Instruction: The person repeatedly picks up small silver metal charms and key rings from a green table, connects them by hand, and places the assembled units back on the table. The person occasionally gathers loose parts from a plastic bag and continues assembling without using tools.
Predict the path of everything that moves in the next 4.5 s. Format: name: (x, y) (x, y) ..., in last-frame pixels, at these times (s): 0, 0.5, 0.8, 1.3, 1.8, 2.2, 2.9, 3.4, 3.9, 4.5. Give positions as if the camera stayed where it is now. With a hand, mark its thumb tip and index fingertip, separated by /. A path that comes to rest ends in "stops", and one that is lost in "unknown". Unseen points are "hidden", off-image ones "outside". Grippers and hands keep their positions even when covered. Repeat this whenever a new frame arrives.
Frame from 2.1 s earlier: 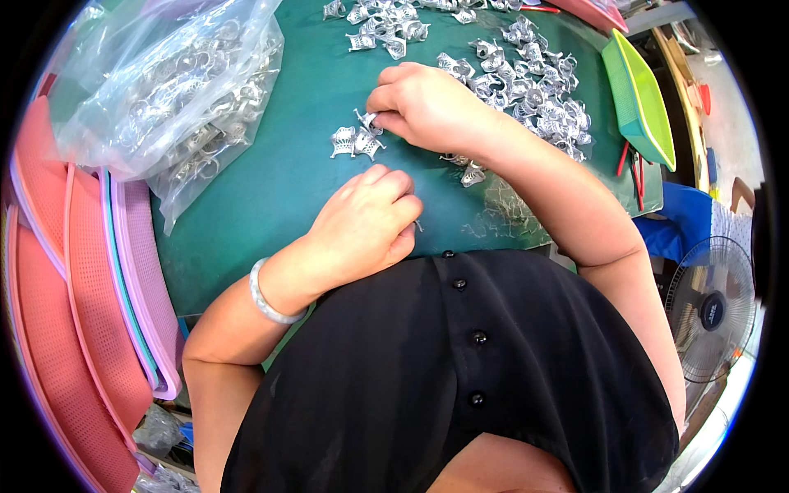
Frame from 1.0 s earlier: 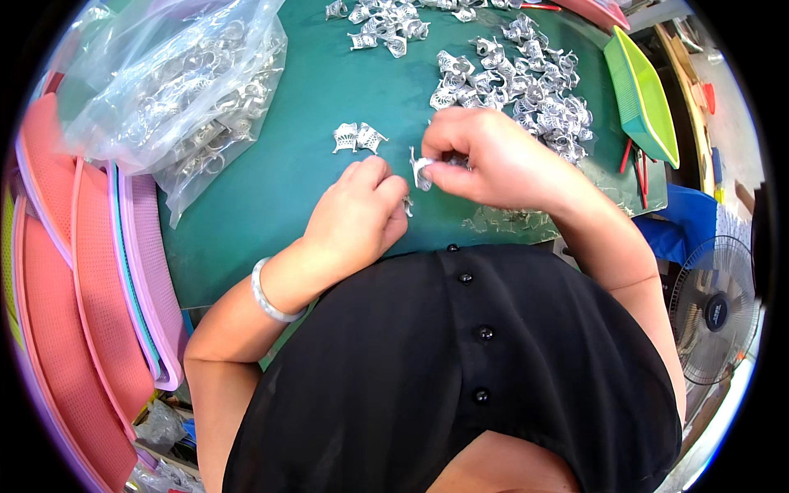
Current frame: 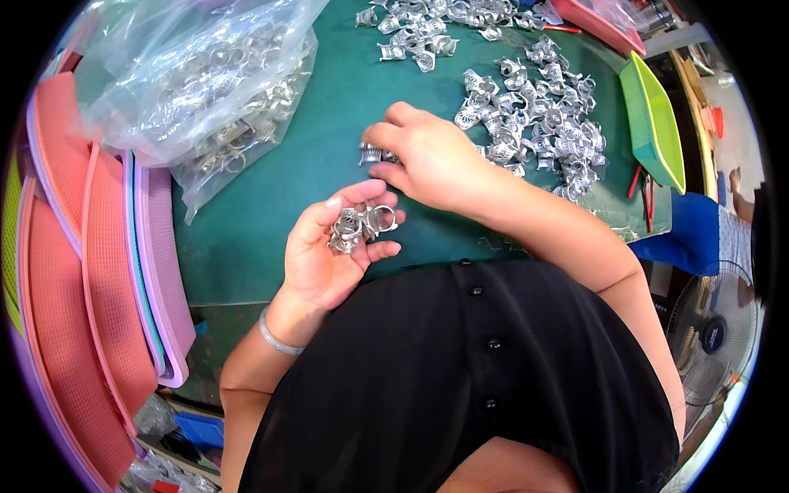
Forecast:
handful of silver charms: (355, 227) (366, 222) (372, 225) (376, 224) (376, 226) (378, 226) (380, 229) (384, 212) (401, 213) (410, 212)
silver filigree ring charm: hidden hidden hidden hidden (438, 99) (422, 94) stops
silver filigree ring charm: hidden hidden hidden hidden hidden hidden (445, 114) (428, 129) (413, 173) (429, 166)
left hand: (331, 197)/(376, 183) (329, 181)/(376, 177) (341, 192)/(384, 188) (341, 197)/(388, 184) (342, 198)/(389, 185) (341, 201)/(390, 188) (344, 202)/(394, 192) (353, 183)/(398, 170) (389, 187)/(414, 171) (387, 176)/(414, 179)
right hand: (383, 166)/(372, 139) (409, 175)/(391, 151) (484, 101)/(468, 91) (484, 91)/(476, 78) (455, 98)/(446, 71) (446, 89)/(417, 56) (452, 113)/(420, 80) (448, 139)/(411, 86) (437, 182)/(402, 137) (450, 176)/(424, 108)

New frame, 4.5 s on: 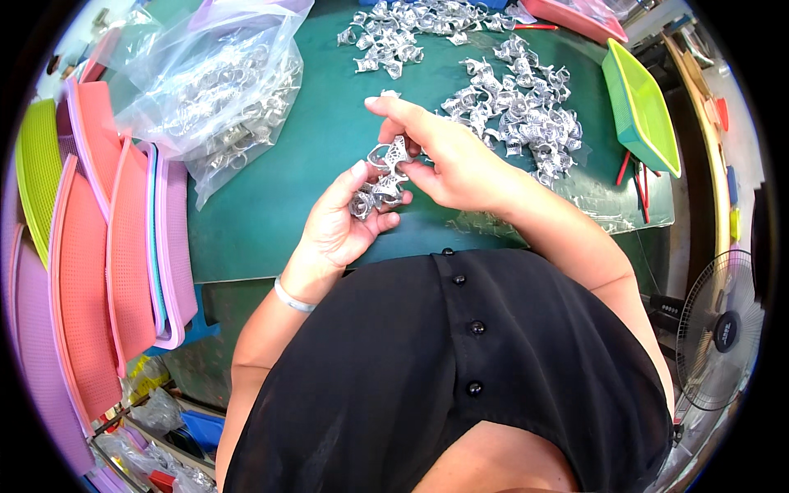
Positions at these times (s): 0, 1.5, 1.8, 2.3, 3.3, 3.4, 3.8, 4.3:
silver filigree ring charm: (390, 95) (390, 95) (390, 95) (376, 152) (376, 176) (373, 177) (372, 174) (385, 183)
silver filigree ring charm: hidden hidden hidden (420, 152) (393, 173) (393, 173) (393, 173) hidden
left hand: (355, 165)/(381, 168) (184, 49)/(167, 48) (323, 64)/(321, 35) (387, 164)/(390, 135) (381, 193)/(391, 162) (382, 197)/(389, 148) (373, 208)/(353, 140) (384, 191)/(394, 167)
right hand: (410, 162)/(368, 102) (465, 91)/(455, 55) (467, 115)/(452, 84) (423, 167)/(403, 114) (434, 169)/(409, 129) (432, 164)/(409, 130) (443, 167)/(429, 124) (445, 198)/(441, 154)

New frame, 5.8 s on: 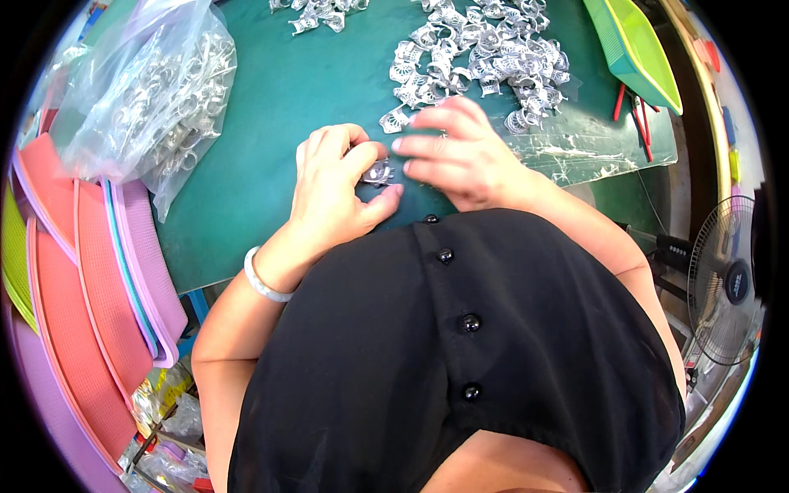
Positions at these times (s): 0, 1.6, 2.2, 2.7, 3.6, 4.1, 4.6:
silver filigree ring charm: (376, 173) (387, 170) (83, 67) hidden hidden hidden hidden
silver filigree ring charm: hidden hidden hidden (437, 123) (457, 143) (450, 151) (408, 160)
left hand: (388, 190)/(379, 156) (393, 168)/(388, 153) (109, 43)/(89, 54) (382, 137)/(379, 97) (450, 163)/(444, 114) (448, 169)/(448, 127) (412, 176)/(409, 144)
right hand: (439, 169)/(418, 160) (467, 137)/(456, 114) (451, 119)/(441, 104) (453, 141)/(441, 117) (476, 146)/(468, 94) (468, 161)/(466, 108) (454, 115)/(454, 75)

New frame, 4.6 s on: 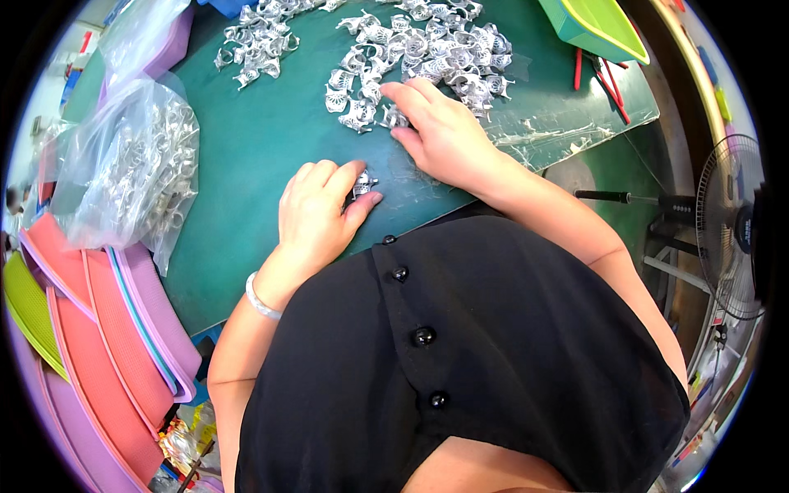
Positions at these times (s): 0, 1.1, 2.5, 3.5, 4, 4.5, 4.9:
bunch of silver charms: hidden hidden (345, 191) (345, 191) (345, 191) (328, 204) (332, 205)
silver filigree ring charm: (357, 116) (357, 116) (342, 129) (331, 137) (324, 161) (311, 191) (311, 191)
left hand: (370, 199)/(360, 170) (377, 205)/(360, 153) (347, 154)/(332, 120) (338, 158)/(320, 101) (309, 166)/(319, 105) (290, 138)/(295, 105) (336, 118)/(329, 88)
right hand: (397, 130)/(385, 91) (430, 115)/(397, 94) (396, 149)/(357, 125) (355, 148)/(340, 128) (355, 166)/(337, 157) (368, 192)/(338, 193) (382, 130)/(365, 110)

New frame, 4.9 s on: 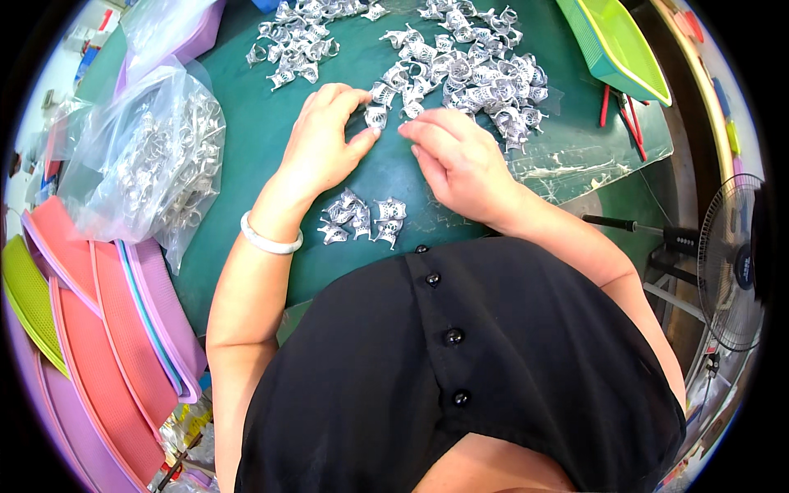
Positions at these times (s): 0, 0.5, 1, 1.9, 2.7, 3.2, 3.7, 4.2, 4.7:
silver filigree ring charm: (376, 116) (375, 119) (367, 122) (342, 167) hidden hidden hidden hidden hidden
silver filigree ring charm: hidden hidden (413, 111) (408, 144) (411, 142) hidden hidden hidden hidden
silver filigree ring charm: hidden hidden hidden hidden hidden (394, 85) (379, 134) (377, 140) (371, 126)
left hand: (372, 132)/(368, 100) (400, 130)/(379, 56) (382, 142)/(379, 84) (362, 166)/(376, 120) (373, 169)/(376, 128) (366, 192)/(379, 173) (369, 155)/(361, 123) (372, 163)/(358, 136) (357, 128)/(363, 108)
right hand: (421, 152)/(408, 131) (428, 131)/(416, 107) (433, 131)/(428, 102) (417, 134)/(403, 120) (439, 132)/(415, 106) (415, 85)/(394, 65) (389, 134)/(366, 108) (388, 125)/(378, 111) (387, 124)/(376, 122)

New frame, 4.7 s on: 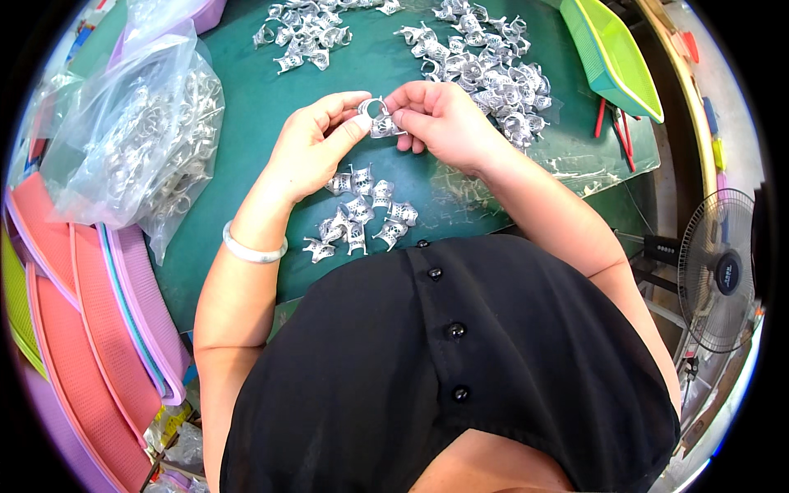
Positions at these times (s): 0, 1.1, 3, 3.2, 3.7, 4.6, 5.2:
bunch of silver charms: (360, 213) (360, 213) (51, 125) hidden hidden hidden hidden
silver filigree ring charm: (378, 118) (350, 116) hidden hidden hidden hidden hidden
left hand: (366, 119)/(372, 100) (335, 95)/(362, 117) (71, 137)/(60, 94) (97, 146)/(79, 120) (72, 152)/(64, 129) (331, 179)/(330, 132) (381, 209)/(372, 181)
right hand: (395, 118)/(383, 116) (379, 110)/(365, 110) (67, 129)/(62, 88) (91, 88)/(91, 54) (462, 69)/(466, 35) (451, 143)/(436, 115) (403, 183)/(395, 131)

